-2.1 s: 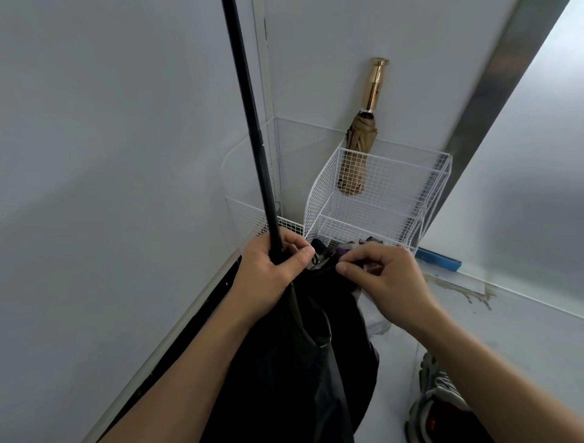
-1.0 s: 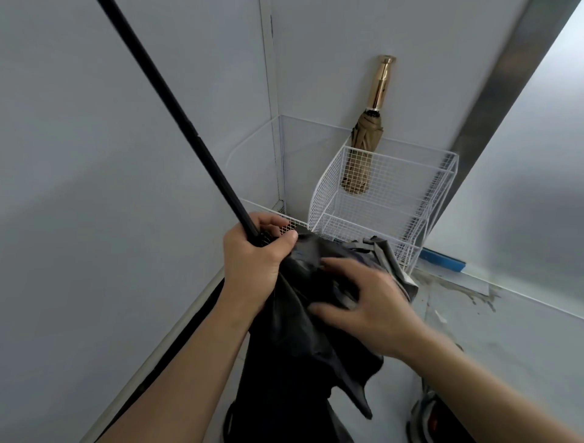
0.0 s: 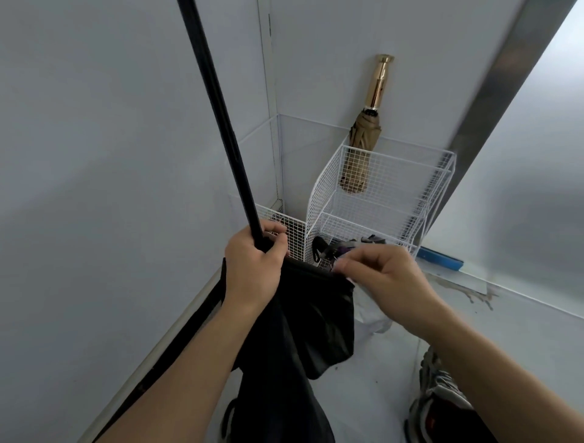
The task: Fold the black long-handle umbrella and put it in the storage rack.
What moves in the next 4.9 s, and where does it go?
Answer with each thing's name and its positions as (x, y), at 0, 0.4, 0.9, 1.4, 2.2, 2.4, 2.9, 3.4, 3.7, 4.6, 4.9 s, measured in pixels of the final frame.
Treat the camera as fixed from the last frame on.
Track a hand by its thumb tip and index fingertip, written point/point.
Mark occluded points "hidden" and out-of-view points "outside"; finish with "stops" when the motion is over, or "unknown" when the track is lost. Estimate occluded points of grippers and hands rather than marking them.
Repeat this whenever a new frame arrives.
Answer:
black folding umbrella: (290, 306) (297, 306) (293, 305) (298, 310) (290, 300) (290, 296) (282, 284) (283, 288) (292, 285) (293, 291) (291, 286)
left hand: (282, 233)/(285, 232) (282, 232)/(287, 230) (273, 230)/(274, 228) (310, 236)/(289, 241) (269, 232)/(270, 234) (261, 228)/(262, 229) (250, 223)/(253, 224) (242, 222)/(246, 223) (254, 221)/(260, 224) (273, 226)/(276, 228) (255, 222)/(260, 225)
right hand: (338, 261)/(334, 273) (337, 254)/(339, 267) (303, 318)/(315, 254) (325, 318)/(317, 308) (308, 299)/(311, 279) (312, 311)/(316, 313) (285, 303)/(290, 297) (279, 333)/(288, 332) (300, 276)/(297, 284) (325, 259)/(327, 253) (291, 322)/(293, 324)

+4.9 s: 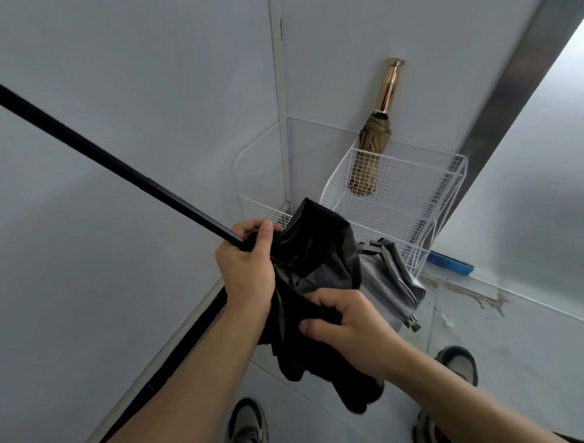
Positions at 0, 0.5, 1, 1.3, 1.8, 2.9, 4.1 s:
black folding umbrella: (301, 288) (310, 296) (310, 291) (309, 282) (293, 277) (318, 320) (302, 306)
left hand: (266, 224)/(272, 226) (284, 228)/(288, 229) (281, 225)/(285, 230) (271, 222)/(279, 225) (250, 218)/(255, 219) (320, 247)/(322, 252) (282, 230)/(285, 240)
right hand: (301, 324)/(304, 326) (352, 269)/(358, 240) (331, 269)/(333, 284) (304, 309)/(304, 294) (315, 310)/(320, 320) (335, 264)/(348, 280) (318, 288)/(324, 272)

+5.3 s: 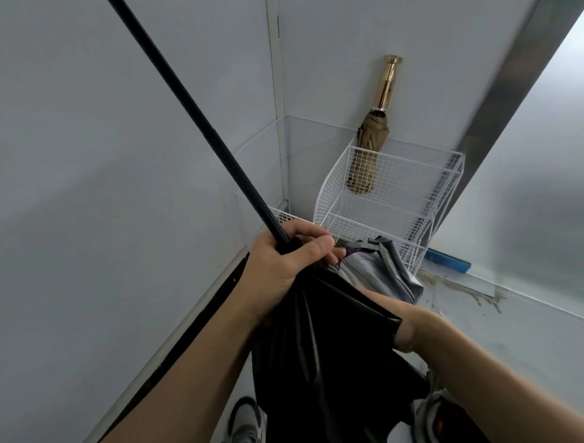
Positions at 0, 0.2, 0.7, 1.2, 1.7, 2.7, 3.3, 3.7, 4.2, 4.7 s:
black folding umbrella: (319, 311) (309, 314) (294, 301) (305, 303) (304, 296) (315, 296) (334, 281) (349, 287) (325, 275) (323, 263)
left hand: (332, 240)/(331, 238) (300, 237)/(303, 233) (264, 228)/(266, 221) (273, 231)/(277, 224) (307, 220)/(303, 217) (288, 226)/(291, 221) (302, 225)/(303, 223) (347, 231)/(340, 207) (295, 214)/(292, 212) (271, 203)/(268, 202)
right hand: (337, 328)/(320, 314) (326, 313)/(317, 308) (323, 285)/(325, 287) (377, 238)/(376, 234) (331, 336)/(324, 302) (354, 293)/(355, 270) (332, 340)/(349, 271) (390, 331)/(375, 300) (379, 286)/(377, 280) (358, 316)/(363, 322)

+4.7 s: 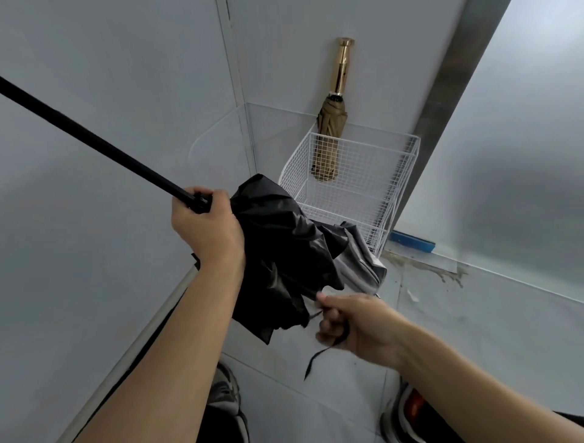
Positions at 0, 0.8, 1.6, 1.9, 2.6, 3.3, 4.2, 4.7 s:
black folding umbrella: (274, 251) (297, 278) (285, 275) (284, 272) (324, 278) (357, 237) (335, 241) (330, 243)
left hand: (217, 192)/(211, 191) (256, 220)/(255, 212) (241, 218)/(241, 211) (236, 217)/(233, 210) (307, 187)/(320, 179) (347, 183)/(337, 167) (310, 197)/(289, 192) (310, 199)/(295, 196)
right hand: (312, 302)/(317, 306) (399, 228)/(391, 215) (362, 247)/(350, 249) (372, 260)/(363, 260) (338, 292)/(322, 296) (384, 234)/(372, 234) (391, 232)/(392, 245) (381, 230)/(383, 249)

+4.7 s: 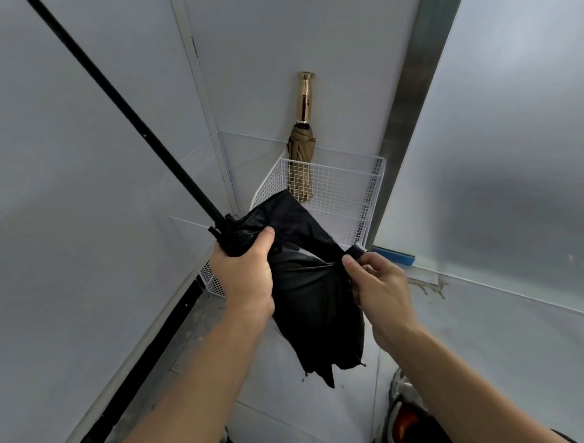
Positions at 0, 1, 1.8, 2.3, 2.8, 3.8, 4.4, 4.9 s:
black folding umbrella: (294, 272) (309, 262) (297, 269) (312, 265) (302, 268) (283, 277) (284, 271) (270, 266)
left hand: (273, 229)/(258, 227) (309, 236)/(284, 220) (302, 239)/(303, 225) (324, 237)/(293, 222) (311, 244)/(300, 234) (285, 238)/(274, 235) (289, 237)/(291, 216) (273, 233)/(261, 225)
right hand: (343, 255)/(345, 274) (339, 266)/(341, 275) (321, 286)/(310, 290) (344, 262)/(346, 276) (347, 264)/(340, 275) (332, 267)/(325, 275) (320, 271)/(314, 280) (311, 289)/(301, 272)

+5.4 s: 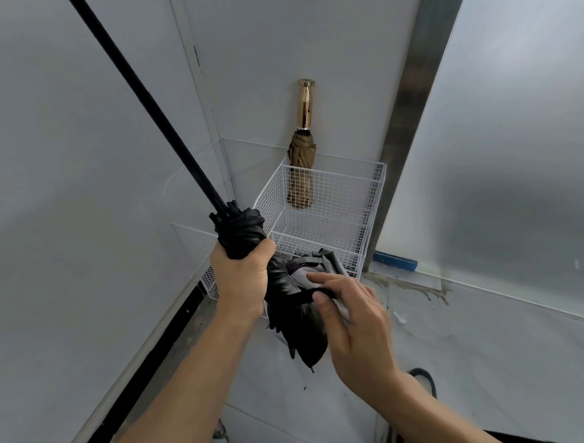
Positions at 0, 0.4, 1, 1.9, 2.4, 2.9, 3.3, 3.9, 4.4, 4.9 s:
black folding umbrella: (276, 283) (285, 289) (269, 281) (277, 284) (289, 300) (321, 306) (326, 314) (309, 302) (312, 301) (322, 302)
left hand: (275, 242)/(259, 237) (286, 260)/(287, 243) (265, 237)/(250, 230) (280, 233)/(276, 218) (262, 221)/(270, 238) (177, 231)/(198, 234) (191, 236)/(208, 243) (250, 253)/(265, 260) (180, 235)/(175, 221) (275, 263)/(272, 249)
right hand: (320, 292)/(312, 287) (312, 290)/(314, 304) (304, 300)/(296, 293) (299, 325)/(289, 316) (295, 365)/(296, 325) (347, 337)/(340, 313) (355, 349)/(345, 327) (331, 334)/(326, 314) (339, 331)/(331, 310) (325, 326)/(325, 310)

